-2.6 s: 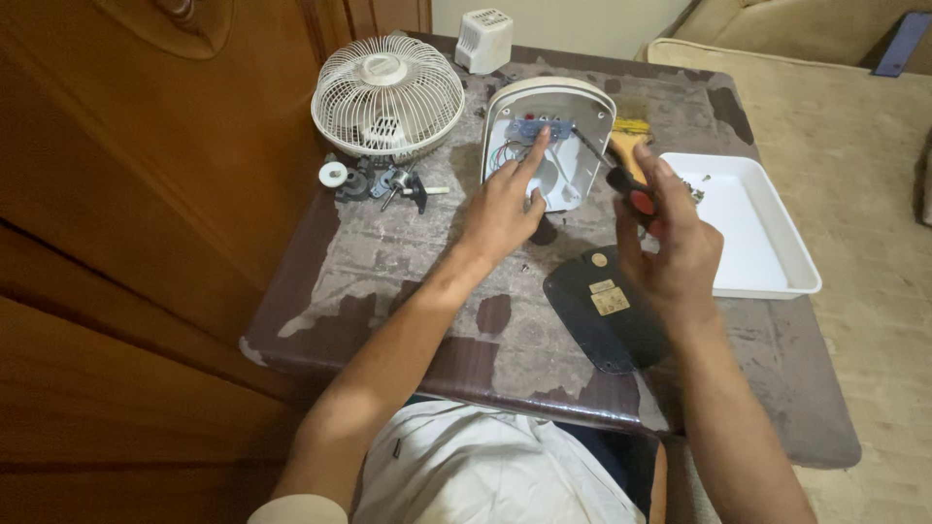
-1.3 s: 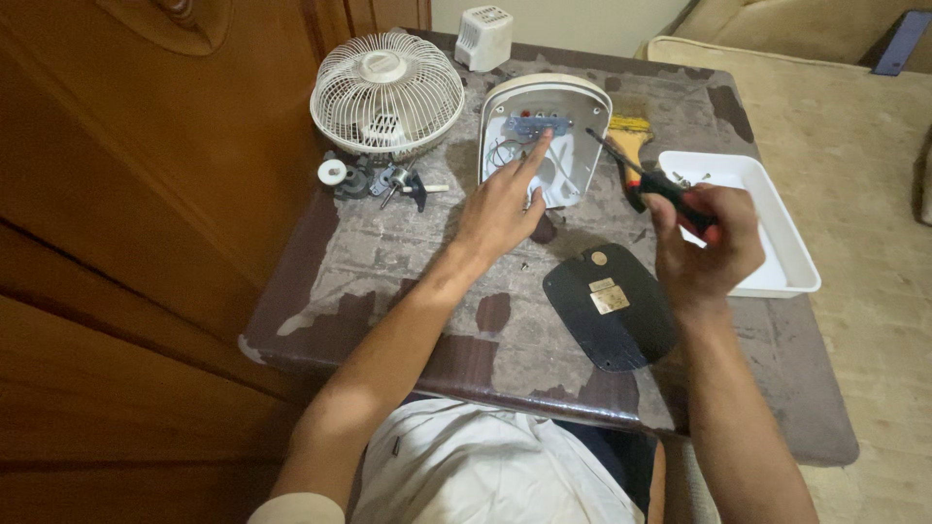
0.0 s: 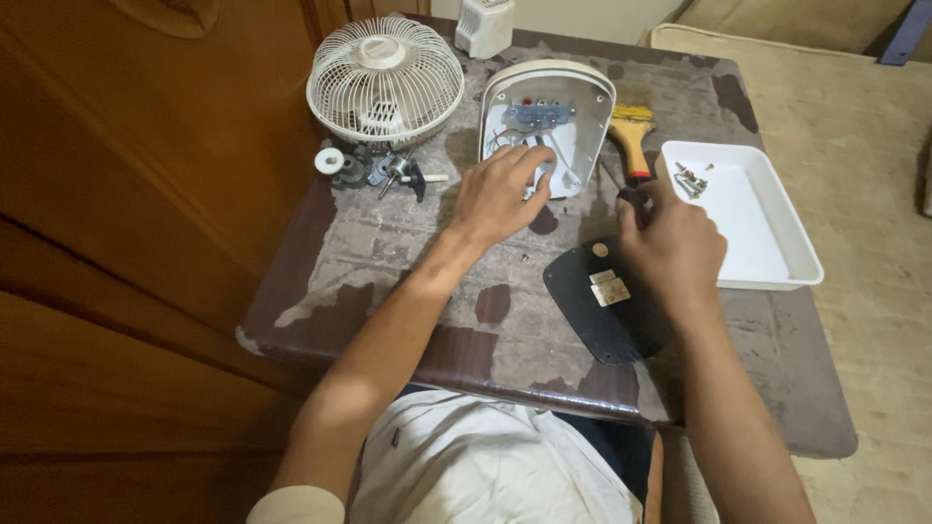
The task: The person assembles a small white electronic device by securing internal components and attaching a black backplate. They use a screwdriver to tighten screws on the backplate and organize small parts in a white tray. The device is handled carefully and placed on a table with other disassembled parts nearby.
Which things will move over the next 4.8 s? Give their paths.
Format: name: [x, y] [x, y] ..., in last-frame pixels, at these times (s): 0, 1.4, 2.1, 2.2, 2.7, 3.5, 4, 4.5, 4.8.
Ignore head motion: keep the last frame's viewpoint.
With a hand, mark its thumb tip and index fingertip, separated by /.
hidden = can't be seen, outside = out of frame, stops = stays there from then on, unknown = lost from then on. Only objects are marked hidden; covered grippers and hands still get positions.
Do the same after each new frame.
white plastic fan base: [546, 128] [542, 127] [544, 130] [545, 128] [536, 115] [533, 108] stops
red and black screwdriver: [629, 199] [573, 225] stops
small metal screw: [526, 258] [517, 257] [533, 197] [540, 165] hidden hidden hidden hidden hidden
left hand: [544, 177]/[547, 161] [501, 129]/[462, 78] [500, 136]/[475, 81] [501, 135]/[473, 80] [489, 136]/[468, 83] stops
right hand: [622, 209]/[641, 198] [523, 262]/[522, 251] [544, 203]/[538, 190] [548, 175]/[548, 162] [508, 121]/[505, 98] stops

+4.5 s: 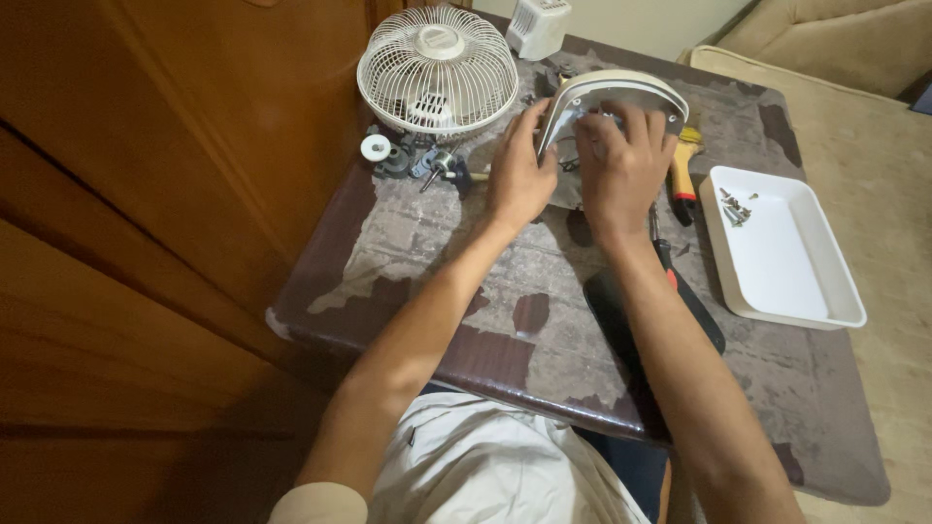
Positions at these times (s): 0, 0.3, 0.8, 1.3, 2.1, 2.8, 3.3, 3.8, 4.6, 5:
white plastic fan base: [604, 128] [606, 128] [606, 145] [627, 154] [608, 147] [610, 150] [608, 150] [598, 147] stops
red and black screwdriver: [660, 247] [660, 247] [660, 247] [682, 263] [601, 237] [594, 244] [593, 240] [598, 236] stops
left hand: [552, 149]/[546, 100] [553, 147]/[548, 100] [557, 148]/[535, 83] [581, 152]/[573, 132] [566, 152]/[590, 157] [576, 155]/[594, 159] [577, 150]/[592, 151] [572, 145]/[583, 146] [572, 147]/[582, 159] [573, 143]/[579, 157]
right hand: [580, 131]/[587, 124] [580, 134]/[590, 121] [630, 177]/[663, 155] [664, 269]/[690, 247] [591, 256]/[595, 231] [585, 260]/[592, 236] [595, 255]/[589, 237] [610, 246]/[584, 228] [617, 237]/[580, 228] [605, 237]/[593, 234]

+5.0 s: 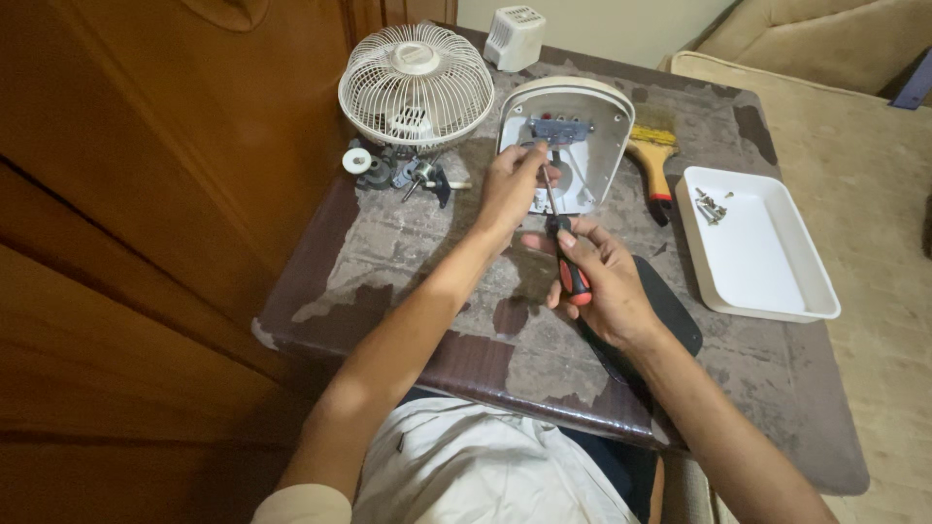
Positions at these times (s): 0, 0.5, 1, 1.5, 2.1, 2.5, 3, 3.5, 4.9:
red and black screwdriver: [559, 227] [560, 227] [592, 203] [571, 189] [565, 196] [548, 207] [550, 202] [563, 198] [562, 202]
left hand: [541, 146]/[549, 159] [511, 125]/[491, 99] [518, 143]/[505, 86] [521, 146]/[510, 87] [559, 163]/[508, 90] [554, 163]/[507, 89] [544, 164]/[540, 131] [533, 157]/[539, 128] [544, 156]/[552, 146]
right hand: [570, 233]/[560, 231] [579, 234]/[569, 238] [595, 231]/[625, 208] [564, 222]/[591, 196] [551, 224]/[552, 216] [513, 247]/[537, 230] [518, 263]/[536, 236] [538, 235]/[581, 192] [549, 258]/[556, 245]

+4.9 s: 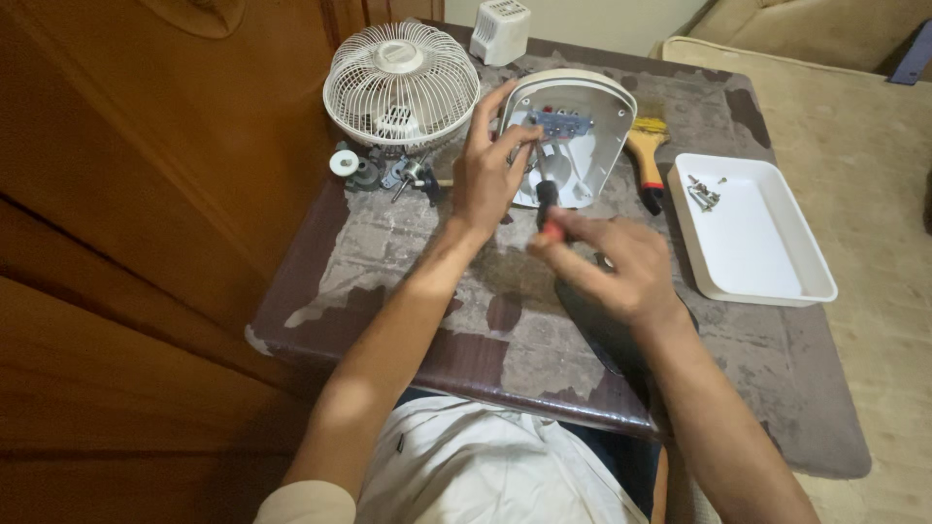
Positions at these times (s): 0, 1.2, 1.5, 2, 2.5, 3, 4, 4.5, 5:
red and black screwdriver: [548, 194] [543, 190] [545, 190] [548, 192] [564, 184] [555, 193] [551, 193] [560, 188] [555, 186]
left hand: [532, 148]/[539, 137] [538, 147]/[541, 135] [527, 144]/[542, 130] [515, 133]/[519, 100] [508, 136]/[507, 84] stops
right hand: [537, 251]/[542, 238] [536, 241]/[518, 225] [529, 237]/[530, 222] [533, 236]/[538, 215] [548, 230]/[582, 191] [560, 231]/[562, 213] [546, 225]/[544, 218] [561, 229]/[558, 229] [536, 215]/[570, 209]

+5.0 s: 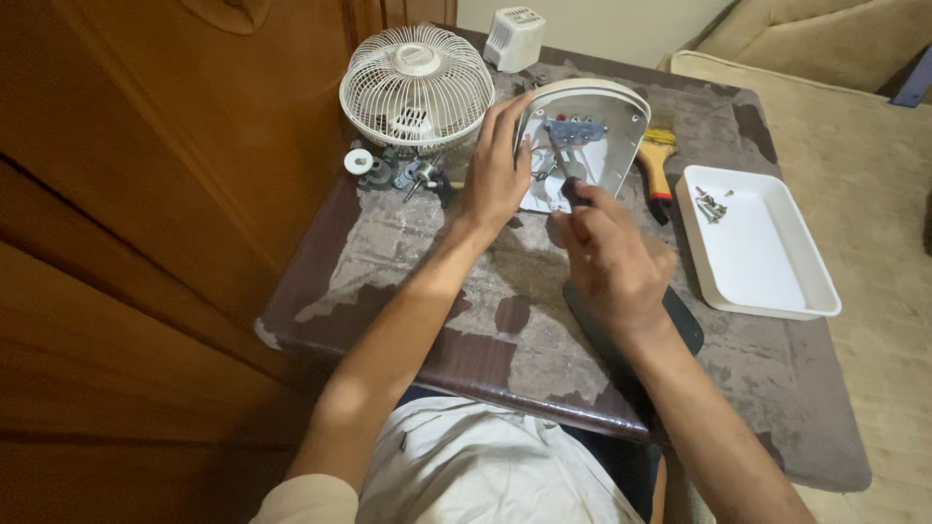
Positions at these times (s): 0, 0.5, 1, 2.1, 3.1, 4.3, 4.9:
red and black screwdriver: hidden [708, 200] [746, 184] [646, 218] [652, 223] [689, 221] [689, 221]
left hand: [526, 145]/[530, 94] [524, 138]/[516, 95] [536, 136]/[515, 95] [517, 119]/[514, 93] [518, 121]/[514, 97] [599, 341]/[611, 262] [589, 334]/[610, 253]
right hand: [553, 218]/[588, 214] [712, 209]/[763, 222] [735, 175]/[769, 176] [629, 230]/[657, 197] [631, 224]/[651, 204] [648, 247]/[643, 237] [634, 255]/[636, 252]

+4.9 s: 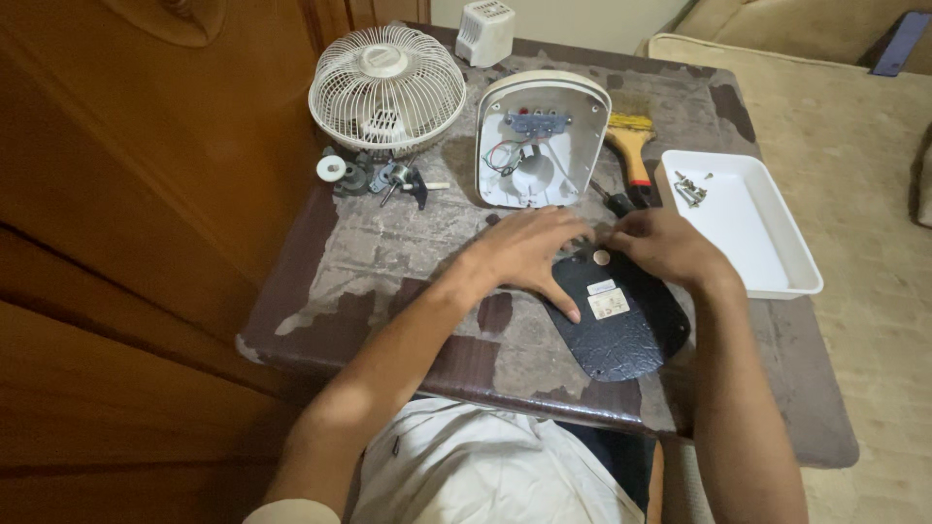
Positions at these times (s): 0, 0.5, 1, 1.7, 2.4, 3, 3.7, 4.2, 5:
black backplate: [615, 310] [597, 281] [600, 125] [588, 153] [545, 141] [546, 152] [539, 150] stops
left hand: [569, 324]/[586, 241] [574, 244]/[591, 218] [535, 150]/[524, 123] [535, 148]/[533, 121] [504, 133]/[487, 90] [502, 137]/[492, 107] [498, 136]/[481, 109] [507, 144]/[483, 94] [542, 103]/[523, 51]
right hand: [610, 242]/[614, 238] [626, 201]/[622, 199] [630, 183]/[631, 173] [629, 166]/[639, 159] [593, 143]/[611, 141] [587, 154]/[612, 136] [581, 160]/[600, 135] [575, 165]/[597, 131] [586, 105]/[597, 72]

